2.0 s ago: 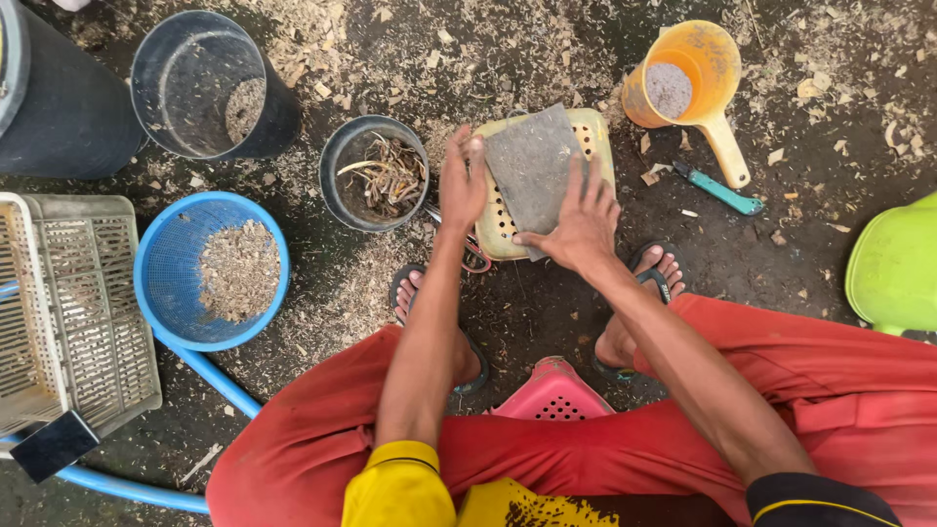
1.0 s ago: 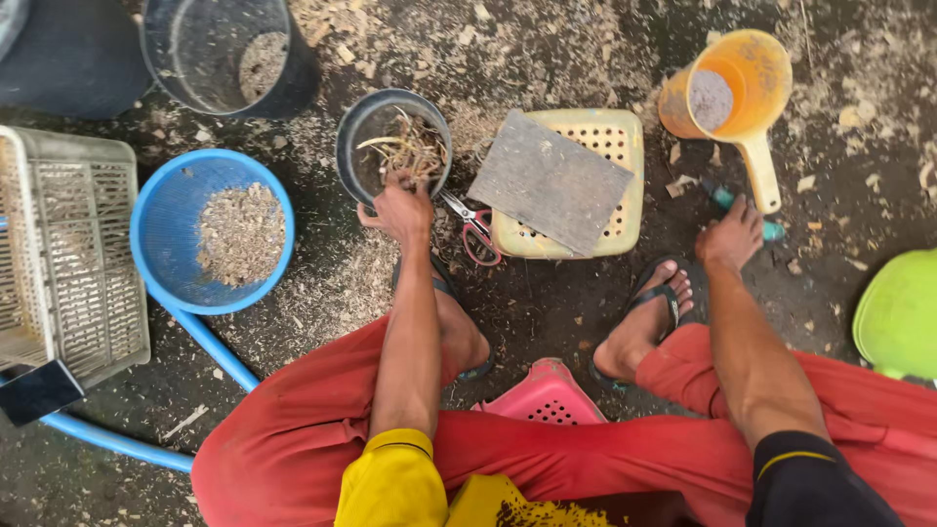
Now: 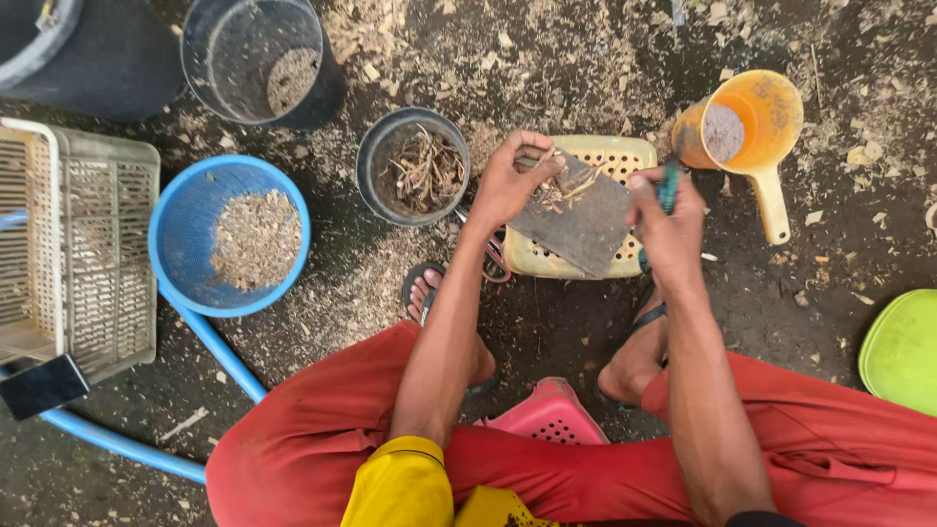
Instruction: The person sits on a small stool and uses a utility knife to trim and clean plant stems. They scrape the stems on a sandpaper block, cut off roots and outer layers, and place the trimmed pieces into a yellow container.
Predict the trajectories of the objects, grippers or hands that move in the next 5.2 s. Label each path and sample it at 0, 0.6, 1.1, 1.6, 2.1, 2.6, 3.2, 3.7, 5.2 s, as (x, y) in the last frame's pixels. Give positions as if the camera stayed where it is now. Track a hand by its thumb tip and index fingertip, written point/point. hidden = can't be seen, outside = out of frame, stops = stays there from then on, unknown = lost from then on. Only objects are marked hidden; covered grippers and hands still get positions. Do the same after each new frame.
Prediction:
teal utility knife: (666, 198) (664, 190) (674, 195) (634, 208) (621, 216) (600, 227) (596, 227) (595, 223) (590, 213)
plant stem clump with roots: (558, 187) (602, 185) (609, 187) (561, 184) (562, 191) (561, 186) (560, 187) stops
left hand: (562, 164)/(550, 146) (591, 184)/(594, 163) (596, 196)/(596, 177) (564, 197)/(557, 169) (560, 206)/(558, 183) stops
right hand: (636, 180)/(637, 182) (618, 193)/(628, 176) (632, 195)/(637, 172) (602, 208)/(605, 195) (609, 209)/(615, 201) (592, 223)/(592, 212) (587, 223)/(590, 207) stops

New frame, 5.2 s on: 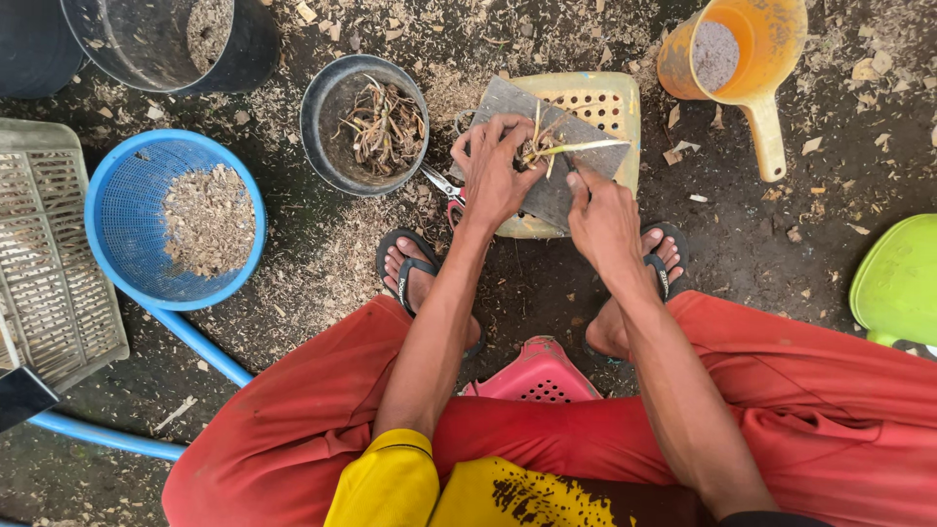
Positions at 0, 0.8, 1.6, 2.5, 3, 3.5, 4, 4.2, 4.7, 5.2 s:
teal utility knife: (575, 176) (570, 171) (566, 175) (584, 168) (595, 163) (721, 125) (659, 149) (623, 152) (635, 156) (652, 158)
plant stem clump with roots: (536, 149) (536, 150) (540, 156) (535, 149) (532, 140) (512, 117) (531, 129) (552, 146) (568, 139) (582, 152)
left hand: (547, 166)/(535, 138) (545, 169)/(543, 139) (551, 172)/(551, 140) (546, 166)/(550, 138) (536, 145)/(540, 121) (528, 133)/(527, 99) (549, 144)/(541, 114) (557, 162)/(550, 121) (571, 161)/(564, 115) (544, 131)/(554, 101)
right hand: (575, 177)/(575, 159) (569, 178)/(574, 162) (567, 181)/(574, 158) (574, 194)/(582, 164) (579, 167)/(593, 135) (684, 112)/(692, 114) (626, 138)/(624, 123) (581, 159)/(593, 134) (589, 164)/(596, 139) (608, 155)/(614, 137)

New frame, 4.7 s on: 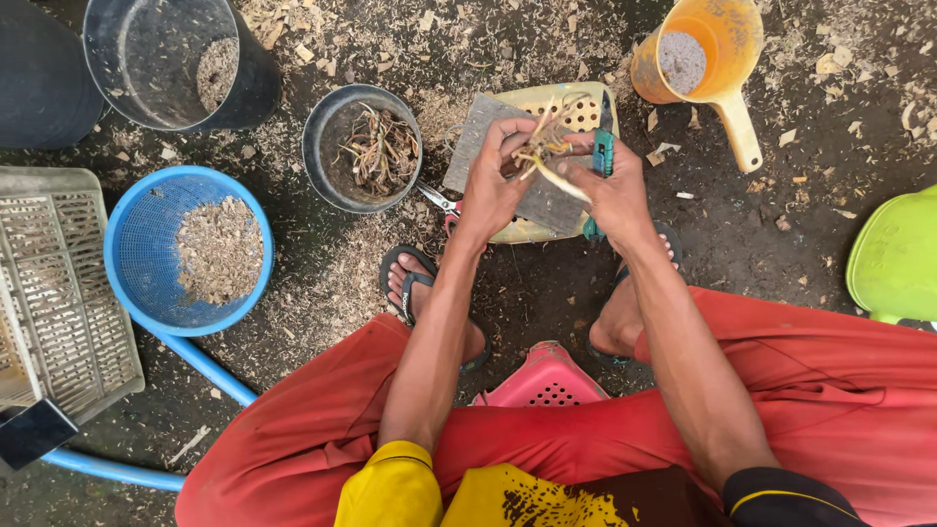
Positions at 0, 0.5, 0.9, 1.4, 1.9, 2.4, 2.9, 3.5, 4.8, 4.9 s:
teal utility knife: (602, 158) (616, 157) (609, 159) (605, 156) (599, 158) (574, 203) (587, 187) (566, 195) (547, 188) (547, 188)
plant stem clump with roots: (539, 148) (551, 158) (541, 152) (538, 153) (539, 156) (534, 164) (541, 166) (523, 161) stops
left hand: (544, 168)/(532, 127) (516, 143)/(523, 116) (538, 175)/(525, 127) (522, 165)/(521, 147) (531, 167)/(522, 138) (533, 174)/(520, 156) (536, 177)/(531, 144) (532, 176)/(519, 145) stops
right hand: (560, 169)/(564, 146) (575, 158)/(579, 142) (572, 159)/(563, 141) (558, 162)/(567, 149) (562, 169)/(565, 154) (560, 205)/(567, 194) (560, 185)/(559, 181) (553, 190)/(567, 178) (549, 197)/(551, 172) (548, 197)/(549, 176)

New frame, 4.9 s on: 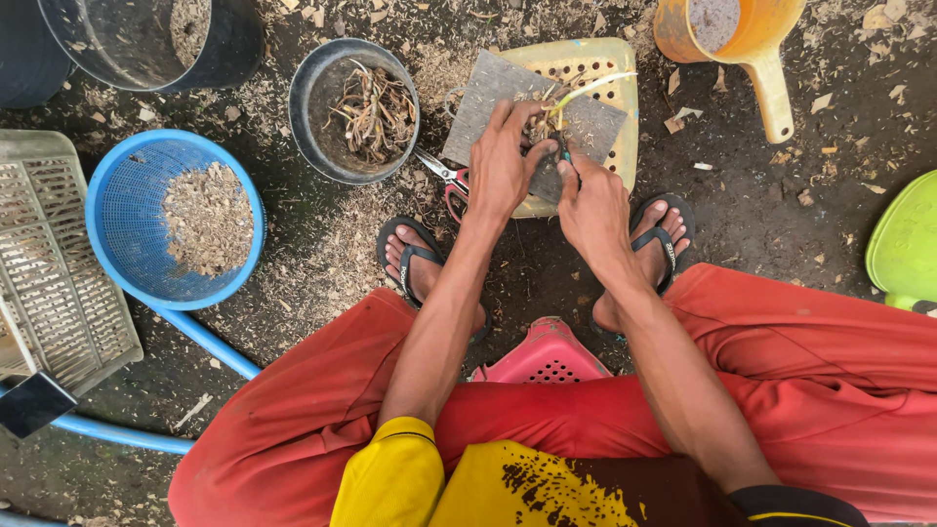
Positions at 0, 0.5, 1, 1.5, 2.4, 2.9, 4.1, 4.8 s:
teal utility knife: (565, 155) (563, 153) (592, 174) (695, 94) (643, 116) (694, 115) (709, 116) (615, 187)
plant stem clump with roots: (545, 122) (545, 124) (537, 116) (524, 108) (559, 107) (621, 114) (568, 124) (560, 132)
left hand: (551, 145)/(541, 108) (552, 146)/(538, 113) (549, 141)/(534, 109) (533, 132)/(537, 84) (558, 120)/(554, 98) (591, 128)/(586, 97) (547, 132)/(568, 103) (552, 154)/(550, 119)
right hand: (566, 166)/(569, 141) (563, 162)/(564, 145) (580, 182)/(600, 177) (654, 99)/(665, 87) (588, 128)/(598, 105) (637, 119)/(650, 98) (665, 103)/(662, 98) (602, 177)/(609, 168)

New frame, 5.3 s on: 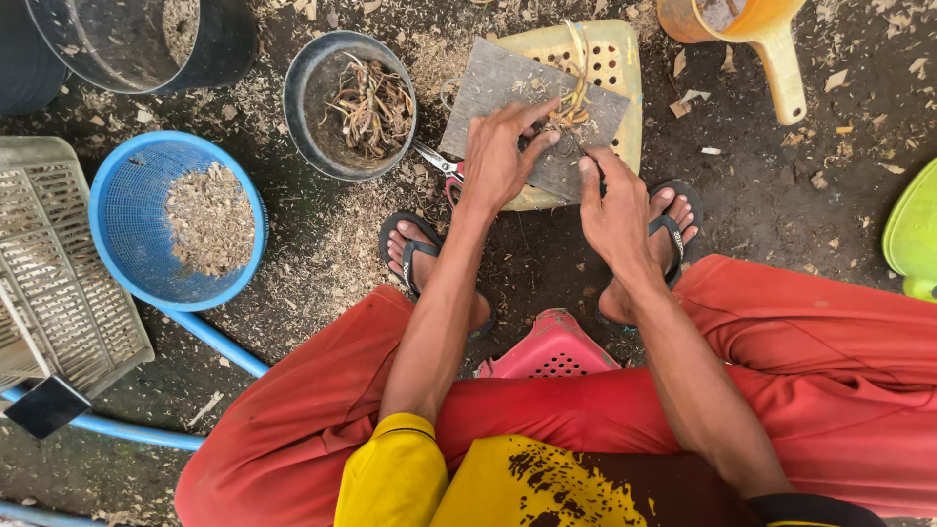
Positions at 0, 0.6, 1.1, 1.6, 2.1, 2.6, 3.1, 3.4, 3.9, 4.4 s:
teal utility knife: (594, 170) (581, 159) (584, 155) (582, 157) (664, 164) (647, 172) (675, 166) (731, 154) (733, 148) (607, 163)
plant stem clump with roots: (568, 113) (569, 117) (575, 123) (571, 125) (574, 132) (615, 145) (595, 139) (578, 139) (564, 148) (576, 150)
pale plant shoot piece: hidden hidden hidden hidden hidden hidden (657, 119) (723, 101) (719, 91) hidden
left hand: (559, 139)/(557, 97) (557, 139)/(560, 103) (552, 128)/(557, 108) (557, 128)/(555, 118) (556, 122)/(566, 122) (599, 159)/(612, 132) (574, 143)/(590, 126) (566, 149)/(576, 128) (552, 172)/(549, 131) (565, 169)/(549, 138)
right hand: (586, 161)/(586, 149) (577, 161)/(581, 142) (577, 158)/(579, 151) (578, 160)/(580, 141) (636, 136)/(624, 150) (642, 131)/(633, 137) (679, 121)/(663, 99) (751, 112)/(743, 70) (725, 113)/(734, 82) (583, 164)/(592, 134)

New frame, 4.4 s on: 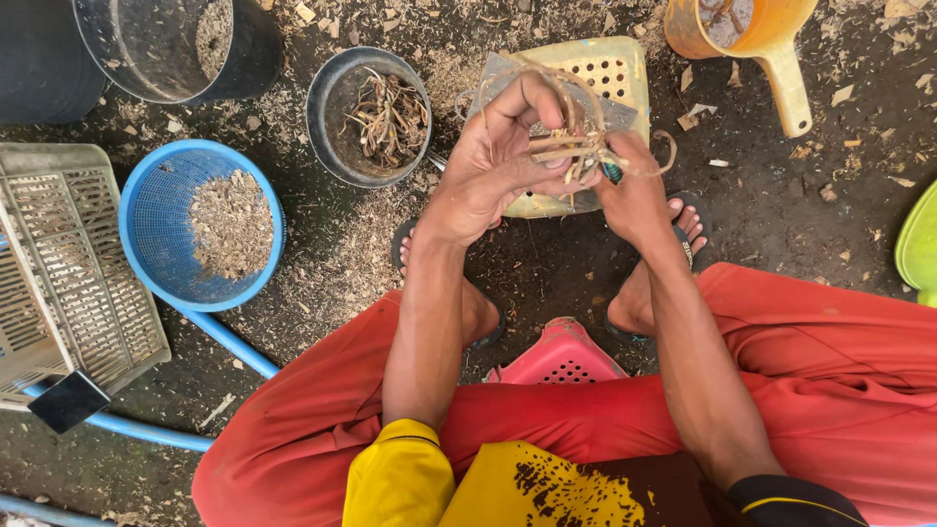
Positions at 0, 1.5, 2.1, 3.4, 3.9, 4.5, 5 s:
teal utility knife: (611, 167) (753, 196) (602, 169) (570, 173) (564, 174) (557, 167) (552, 168)
plant stem clump with roots: (574, 146) (623, 142) (510, 120) (525, 135) (534, 138) stops
pale plant shoot piece: hidden hidden (560, 149) (578, 116) stops
left hand: (564, 164)/(550, 136) (603, 151)/(610, 136) (503, 129)/(497, 114) (522, 139)/(516, 129) (527, 149)/(519, 138) stops
right hand: (587, 168)/(596, 139) (667, 176)/(687, 154) (555, 189)/(595, 147) (557, 174)/(560, 158) (554, 171)/(553, 155) (550, 170)/(551, 151) (549, 167)/(550, 144)

